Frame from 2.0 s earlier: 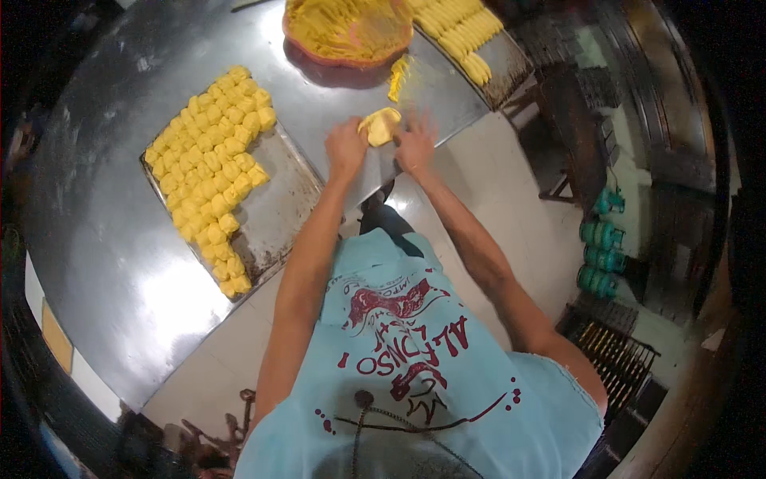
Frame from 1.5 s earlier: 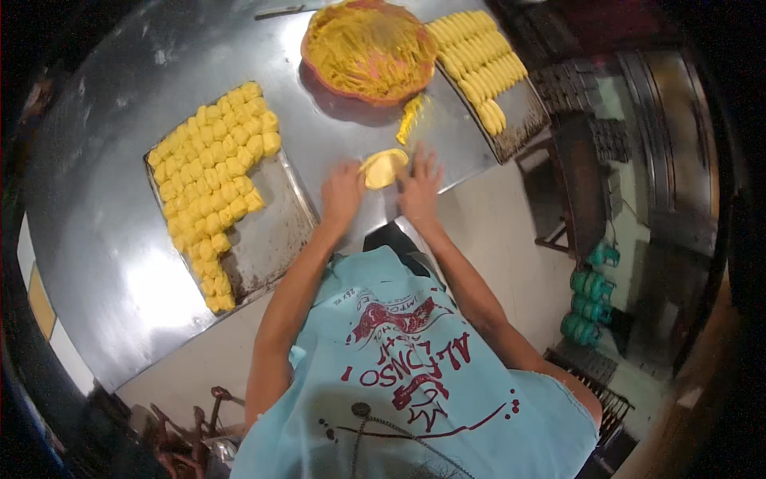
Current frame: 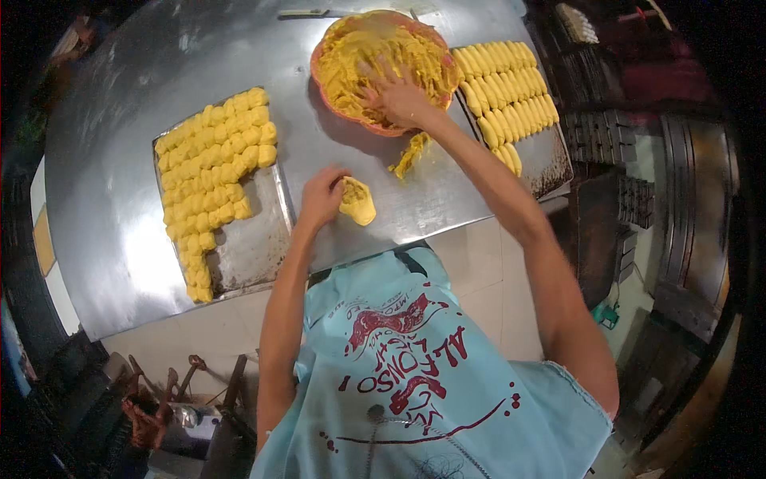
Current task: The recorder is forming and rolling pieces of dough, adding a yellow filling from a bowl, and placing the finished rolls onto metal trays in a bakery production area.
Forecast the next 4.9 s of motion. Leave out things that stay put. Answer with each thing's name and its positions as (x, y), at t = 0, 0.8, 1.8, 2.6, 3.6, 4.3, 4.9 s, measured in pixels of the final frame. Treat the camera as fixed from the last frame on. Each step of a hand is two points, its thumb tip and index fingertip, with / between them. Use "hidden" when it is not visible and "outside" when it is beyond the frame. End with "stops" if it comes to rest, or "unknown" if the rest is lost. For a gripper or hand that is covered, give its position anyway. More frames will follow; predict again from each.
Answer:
yellow dough piece: (357, 200) (369, 204) (367, 208) (376, 221) (527, 178) (522, 151) (519, 154)
yellow dough piece: hidden hidden hidden hidden (309, 252) (370, 238) (383, 183)
left hand: (339, 183)/(345, 173) (360, 212)/(360, 202) (367, 210)/(370, 185) (376, 241)/(371, 220) (303, 249)/(310, 241) (363, 236)/(368, 226) (382, 189)/(381, 184)
right hand: (384, 100)/(366, 97) (383, 229)/(376, 206) (392, 249)/(377, 224) (413, 248)/(407, 233) (529, 186)/(532, 177) (510, 154)/(513, 143) (401, 195)/(407, 175)

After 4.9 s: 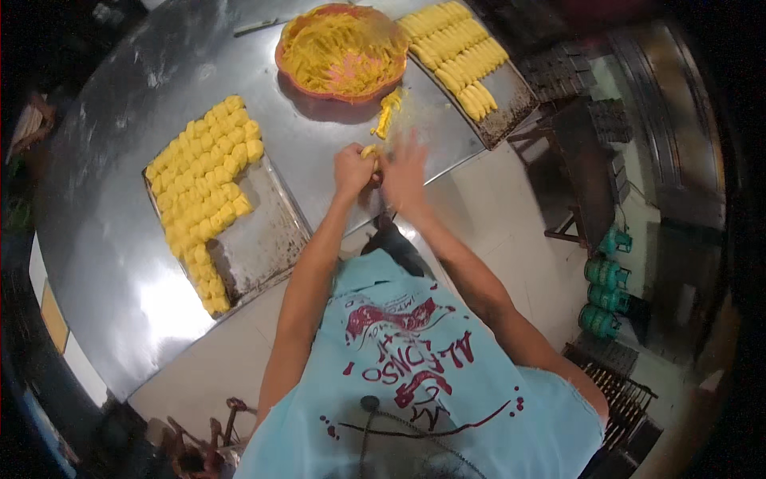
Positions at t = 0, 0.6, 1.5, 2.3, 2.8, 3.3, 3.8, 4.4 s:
yellow dough piece: (370, 153) (370, 158) (379, 164) (361, 164) (363, 171) (363, 170) (365, 167) (360, 171)
left hand: (371, 158)/(368, 156) (358, 158)/(355, 150) (371, 169)/(369, 163) (351, 146)/(354, 142) (347, 163)/(351, 153) (350, 160)/(351, 151) (348, 153)/(350, 149) (345, 158)/(345, 153)
right hand: (389, 159)/(389, 140) (392, 183)/(385, 162) (385, 76)/(372, 58) (382, 177)/(370, 157) (379, 92)/(353, 80) (392, 89)/(376, 87) (389, 186)/(378, 169) (376, 118)/(365, 91)

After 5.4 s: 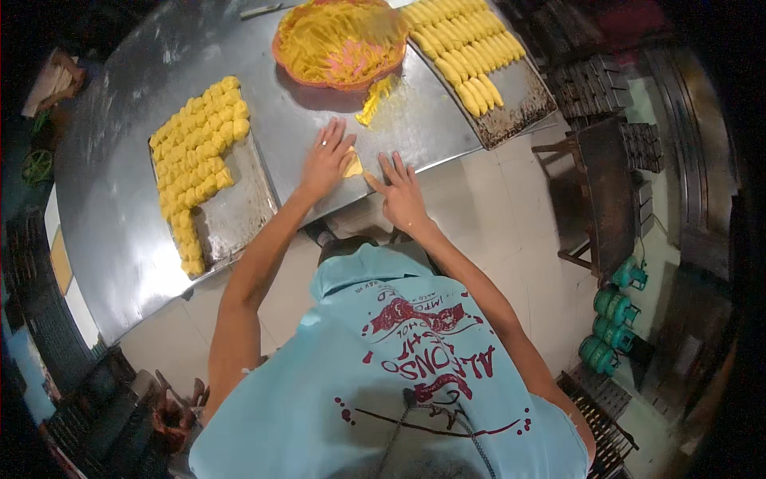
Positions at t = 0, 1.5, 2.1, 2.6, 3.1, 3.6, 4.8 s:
yellow dough piece: (352, 164) (314, 190) (522, 86) (496, 82) stops
yellow dough piece: hidden hidden (268, 187) (323, 184) (361, 145) (368, 145) (363, 168)
left hand: (355, 156)/(356, 134) (254, 208)/(236, 197) (260, 187)/(263, 179) (316, 182)/(320, 175) (361, 147)/(365, 142) (363, 146)/(366, 134) (354, 152)/(355, 151)
right hand: (388, 194)/(369, 173) (320, 181)/(320, 178) (513, 90)/(519, 92) (481, 90)/(481, 80) (394, 133)/(394, 110) (388, 162)/(383, 136) (376, 35)/(386, 24)

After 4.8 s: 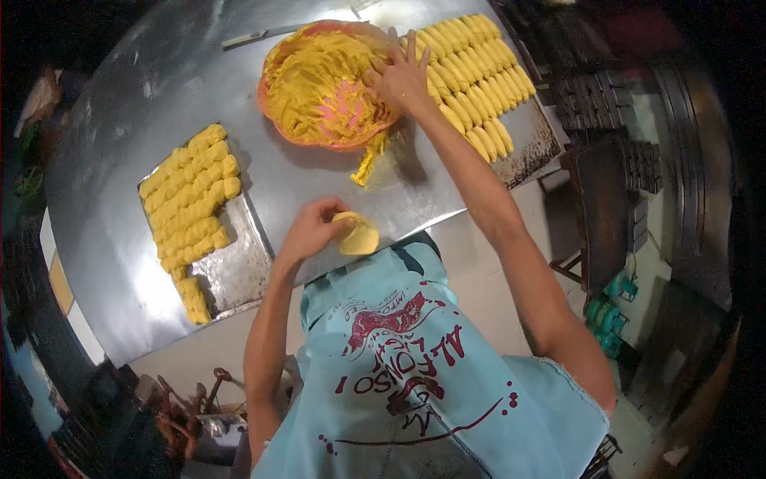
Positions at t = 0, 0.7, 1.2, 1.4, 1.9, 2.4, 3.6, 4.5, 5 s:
yellow dough piece: (357, 235) (329, 206) (328, 211) (326, 211) (333, 207) (338, 217) (342, 226) (463, 176) (507, 112)
yellow dough piece: hidden hidden hidden hidden hidden hidden hidden (202, 312) (173, 321)
left hand: (347, 219)/(347, 215) (319, 186)/(323, 180) (310, 195)/(314, 189) (309, 194)/(312, 187) (326, 187)/(327, 179) (334, 206)/(334, 184) (344, 233)/(336, 212) (208, 308)/(186, 307) (175, 317)/(173, 313)
right hand: (366, 73)/(377, 57) (356, 222)/(345, 197) (365, 84)/(380, 76) (361, 110)/(368, 101) (355, 227)/(346, 202) (372, 249)/(353, 230) (389, 244)/(385, 236) (470, 172)/(468, 165) (505, 116)/(508, 106)

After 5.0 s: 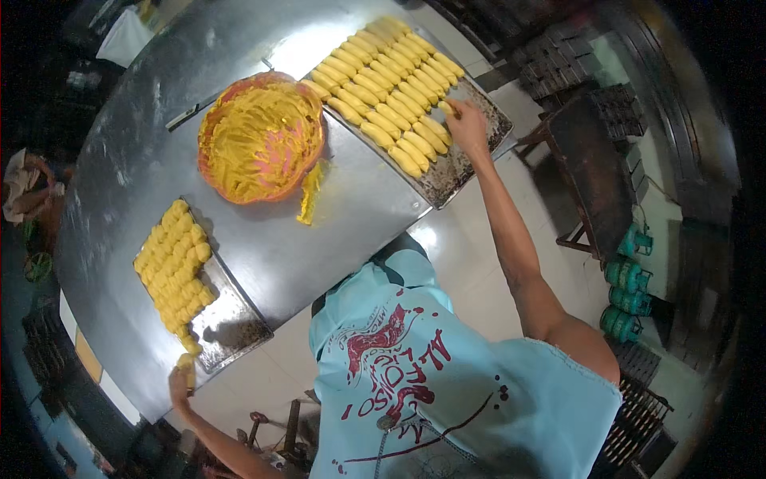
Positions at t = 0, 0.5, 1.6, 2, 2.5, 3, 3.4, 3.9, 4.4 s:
yellow dough piece: (187, 369) (200, 253) (310, 239) (312, 243) (316, 243) (302, 252) (314, 269) (300, 249) (313, 253)
left hand: (187, 365)/(186, 363) (229, 248)/(204, 239) (306, 236)/(305, 231) (305, 238)/(297, 237) (303, 242)/(299, 236) (290, 260)/(284, 254) (303, 256)/(303, 251) (292, 234)/(295, 227) (319, 260)/(313, 247)
right hand: (447, 114)/(449, 102) (462, 158)/(463, 150) (325, 248)/(318, 226) (333, 251)/(327, 228) (339, 253)/(328, 231) (324, 256)/(304, 241) (302, 120)/(299, 112) (324, 258)/(309, 242) (350, 282)/(328, 266)

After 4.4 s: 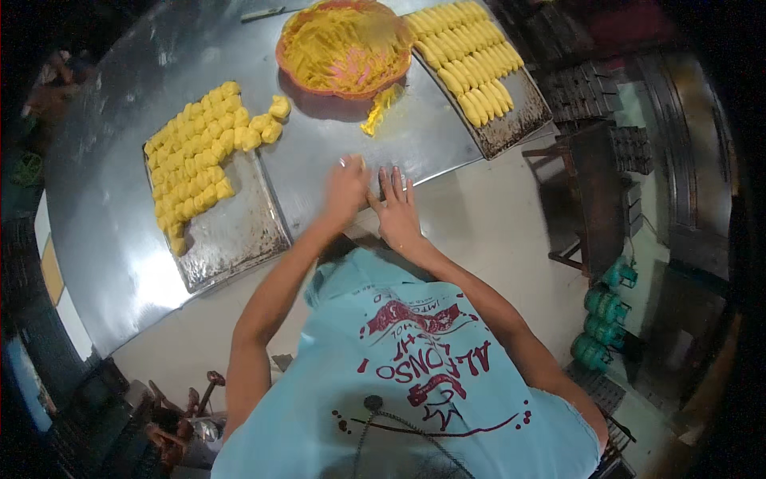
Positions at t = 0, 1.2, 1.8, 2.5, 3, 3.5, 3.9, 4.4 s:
yellow dough piece: (358, 170) (353, 181) (365, 177) (528, 86) (509, 90) stops
yellow dough piece: (247, 139) (247, 139) (247, 139) (268, 168) (325, 168) (252, 243) (328, 177) (358, 152)
yellow dough piece: (270, 131) (270, 131) (270, 131) (286, 161) (296, 146) (256, 132) (268, 130) (268, 130)
yellow dough piece: (260, 123) (260, 123) (260, 123) (270, 159) (274, 144) (247, 149) (255, 146) (255, 146)
left hand: (360, 180)/(359, 164) (356, 184)/(352, 158) (319, 158)/(312, 133) (265, 178)/(261, 171) (313, 176)/(316, 161) (250, 241)/(259, 231) (332, 177)/(334, 165) (357, 155)/(357, 145)
right hand: (385, 211)/(368, 189) (398, 208)/(383, 186) (374, 178)/(374, 172) (530, 89)/(531, 83) (419, 142)/(416, 131) (286, 133)/(288, 118) (389, 133)/(390, 107) (371, 178)/(366, 152)

